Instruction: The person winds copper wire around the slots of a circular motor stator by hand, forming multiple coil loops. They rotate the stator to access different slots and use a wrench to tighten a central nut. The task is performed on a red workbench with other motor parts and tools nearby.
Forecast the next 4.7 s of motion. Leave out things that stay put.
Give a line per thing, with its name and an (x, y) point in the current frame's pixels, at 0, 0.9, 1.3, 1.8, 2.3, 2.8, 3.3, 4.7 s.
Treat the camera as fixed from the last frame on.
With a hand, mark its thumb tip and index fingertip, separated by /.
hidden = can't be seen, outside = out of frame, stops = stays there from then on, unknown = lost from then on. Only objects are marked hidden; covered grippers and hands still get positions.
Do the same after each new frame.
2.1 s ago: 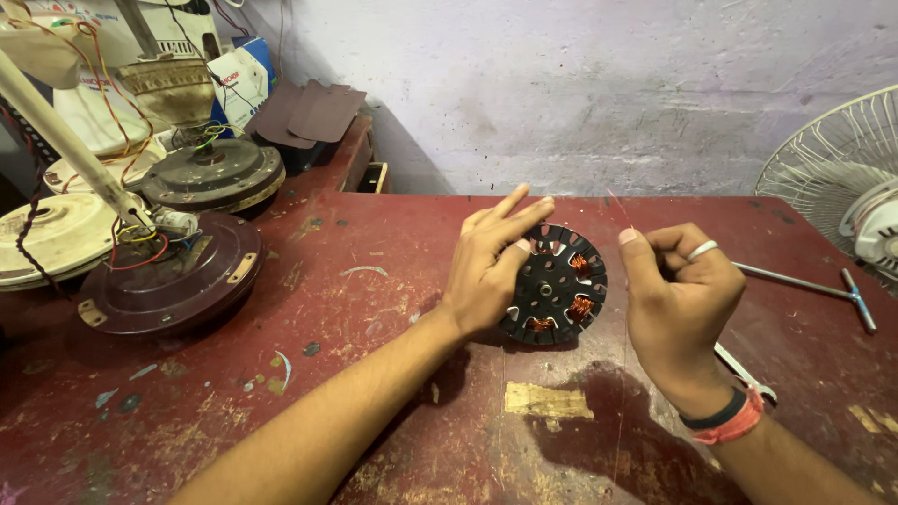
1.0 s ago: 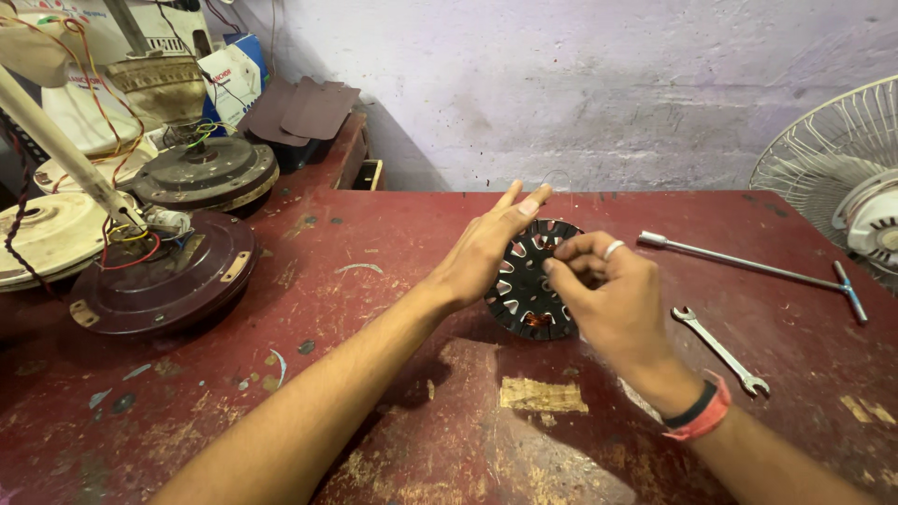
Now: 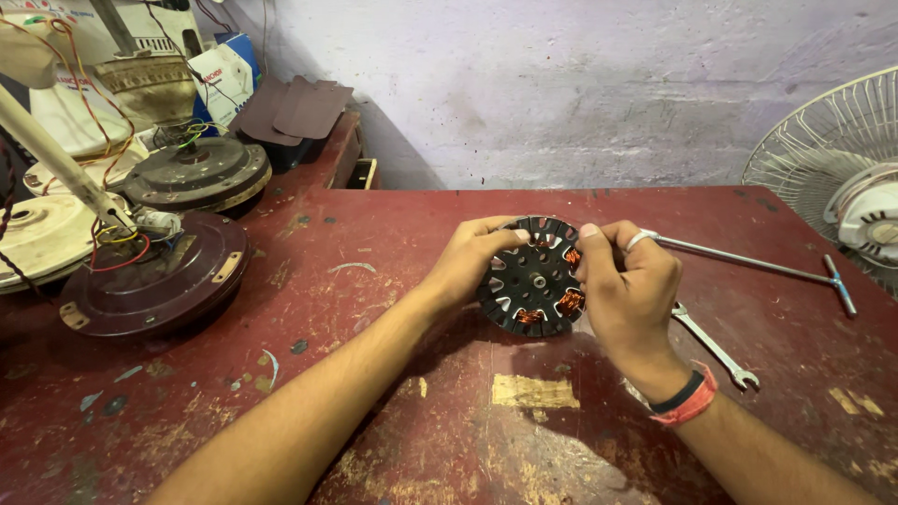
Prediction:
thin copper wire: (578, 233) (566, 252) (560, 260) (503, 327) (558, 292) (525, 352) (505, 391) (553, 366)
left hand: (524, 234)/(542, 234) (523, 236)/(537, 241) (523, 236)/(534, 249) (516, 233)/(529, 247) (525, 241)/(531, 242) (531, 242)/(536, 250) (535, 242)/(533, 252) (546, 264)/(543, 253)
right hand: (589, 227)/(581, 252) (592, 246)/(590, 276) (575, 260)/(573, 283) (510, 342)/(518, 343) (571, 292)/(567, 309) (528, 362)/(540, 371) (495, 418)/(518, 421) (571, 365)/(574, 378)

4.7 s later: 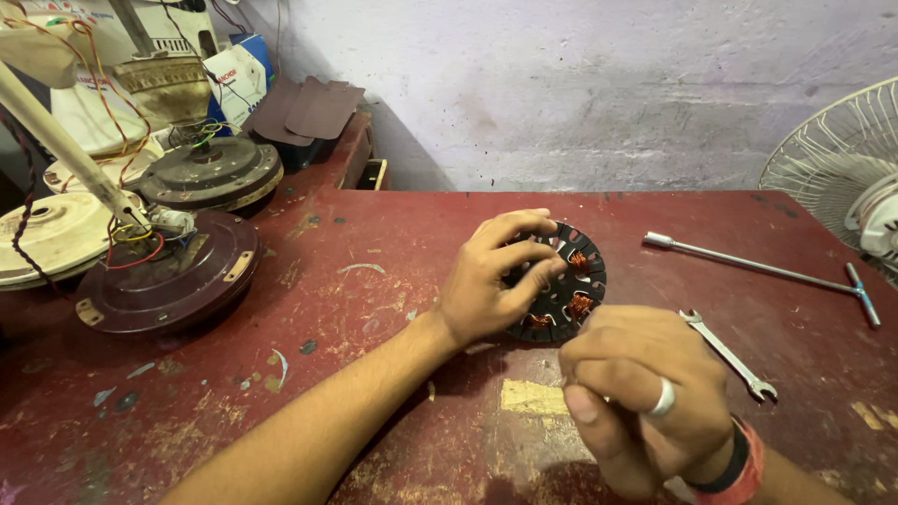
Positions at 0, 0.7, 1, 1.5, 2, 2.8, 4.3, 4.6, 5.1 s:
thin copper wire: (564, 372) (565, 258) (573, 262) (558, 269) (562, 283) (563, 272) (530, 318) hidden hidden
left hand: (558, 267)/(554, 256) (533, 236)/(545, 208) (522, 225)/(533, 210) (513, 222)/(534, 223) (520, 223)/(537, 207) (530, 244)/(538, 247) (533, 242)/(538, 250) (530, 245)/(536, 248) (526, 239)/(532, 240)
right hand: (583, 371)/(586, 384) (575, 263)/(570, 265) (582, 263)/(579, 267) (565, 273)/(570, 276) (570, 287)/(574, 292) (571, 275)/(575, 292) (540, 323)/(561, 346) (598, 218)/(624, 199) (552, 244)/(578, 208)

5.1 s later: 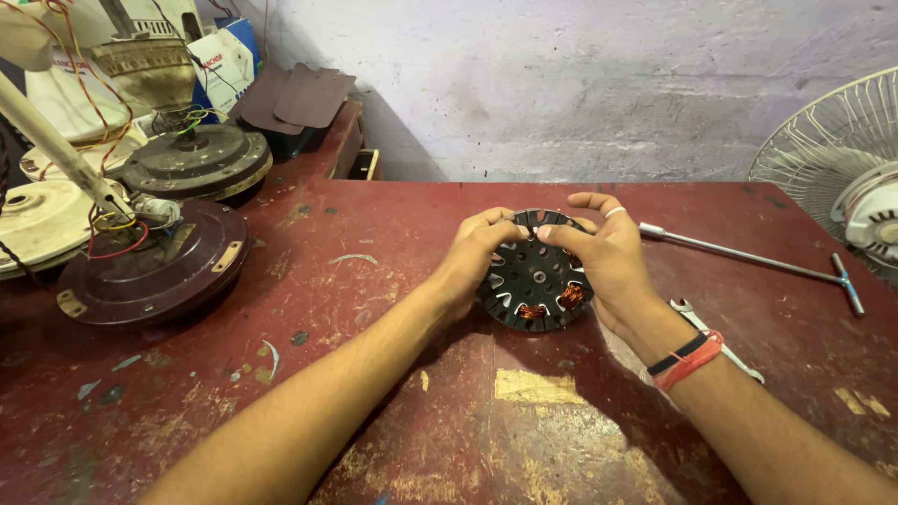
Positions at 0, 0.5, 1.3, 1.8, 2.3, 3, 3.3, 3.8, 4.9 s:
silver open-ended wrench: (720, 345) (720, 345) (720, 345) (720, 345) (720, 345) (720, 345) (720, 345) (720, 345) (693, 329)
thin copper wire: hidden hidden hidden hidden hidden (545, 254) (538, 247) (512, 337) hidden
right hand: (546, 234)/(572, 198) (545, 234)/(568, 208) (559, 234)/(571, 209) (553, 239)/(558, 220) (548, 235)/(567, 202) (555, 272)/(554, 252) (543, 270)/(542, 255) (448, 490)/(456, 475) (656, 308)/(682, 300)

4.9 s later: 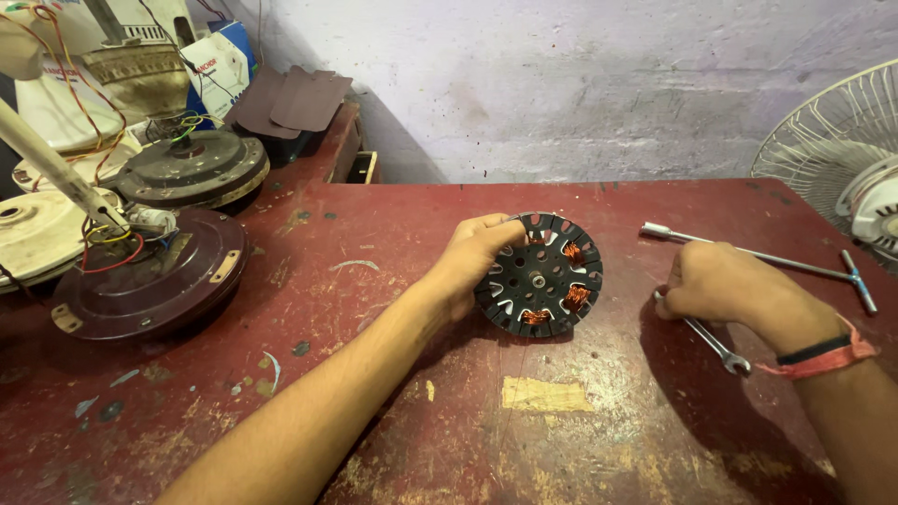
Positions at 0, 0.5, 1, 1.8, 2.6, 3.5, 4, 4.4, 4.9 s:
silver open-ended wrench: (704, 334) (676, 195) (597, 224) (585, 219) (601, 223) (592, 222) (581, 227) (590, 239) (607, 229)
right hand: (664, 310)/(690, 302) (716, 163)/(729, 145) (625, 197)/(651, 171) (563, 220)/(564, 226) (579, 219)/(576, 230) (568, 217)/(567, 231) (557, 225)/(562, 231) (560, 235)/(560, 240) (580, 222)/(578, 235)

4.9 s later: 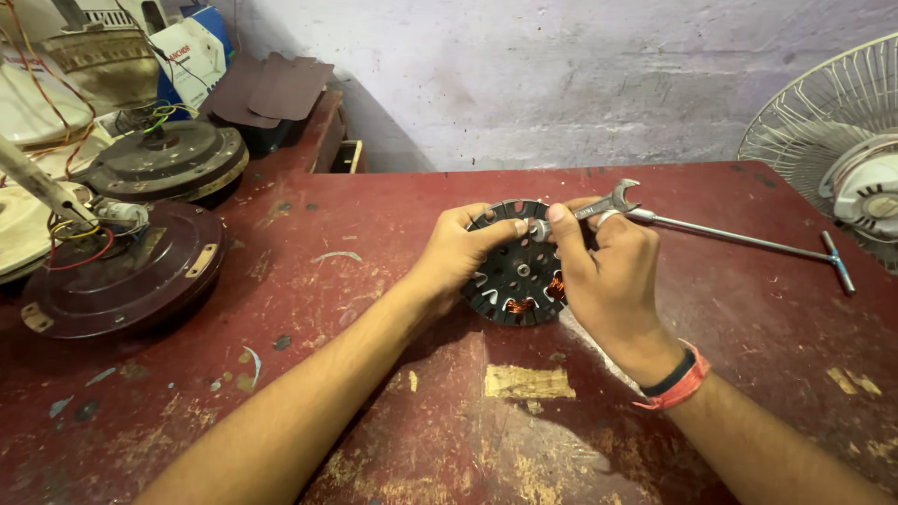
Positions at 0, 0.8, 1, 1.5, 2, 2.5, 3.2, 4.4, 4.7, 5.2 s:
silver open-ended wrench: (584, 212) (585, 210) (680, 179) (625, 263) (621, 263) (612, 263) (612, 263) (612, 263) (612, 263) hidden
thin copper wire: hidden hidden hidden hidden (525, 244) (500, 308) (505, 297) (508, 274) (489, 318) (519, 237)
left hand: (519, 225)/(519, 228) (525, 224)/(531, 229) (523, 224)/(530, 229) (499, 210)/(518, 227) (522, 220)/(528, 227) (527, 224)/(529, 235) (523, 223)/(528, 230) (524, 225)/(527, 235) (526, 226)/(530, 234) (507, 214)/(521, 230)
right hand: (558, 206)/(557, 219) (555, 206)/(547, 219) (646, 177)/(628, 212) (616, 252)/(649, 257) (545, 257)/(530, 242) (455, 489)/(429, 493) (522, 333)/(506, 327) (518, 285)/(516, 285) (453, 486)/(429, 451) (523, 270)/(519, 260)

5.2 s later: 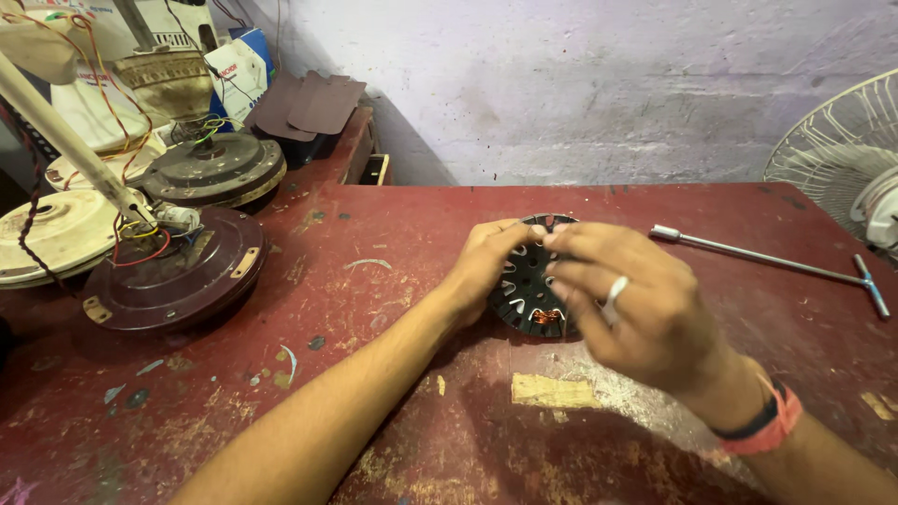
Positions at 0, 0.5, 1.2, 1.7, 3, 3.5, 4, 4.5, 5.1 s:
thin copper wire: (551, 247) (559, 232) (572, 272) (566, 322) (568, 331) (578, 315) (583, 282) (579, 331) (568, 327)
left hand: (535, 226)/(548, 241) (546, 221)/(546, 209) (542, 231)/(539, 200) (540, 231)/(549, 206) (538, 226)/(541, 227) (546, 240)/(562, 237) (544, 246)/(563, 236) (544, 242)/(562, 239) (554, 235)/(560, 239)
right hand: (554, 279)/(551, 269) (572, 256)/(563, 237) (586, 228)/(578, 220) (574, 217)/(569, 211) (583, 229)/(585, 229) (592, 224)/(598, 224) (598, 222)/(609, 237) (580, 240)/(588, 239) (564, 262)/(573, 259)

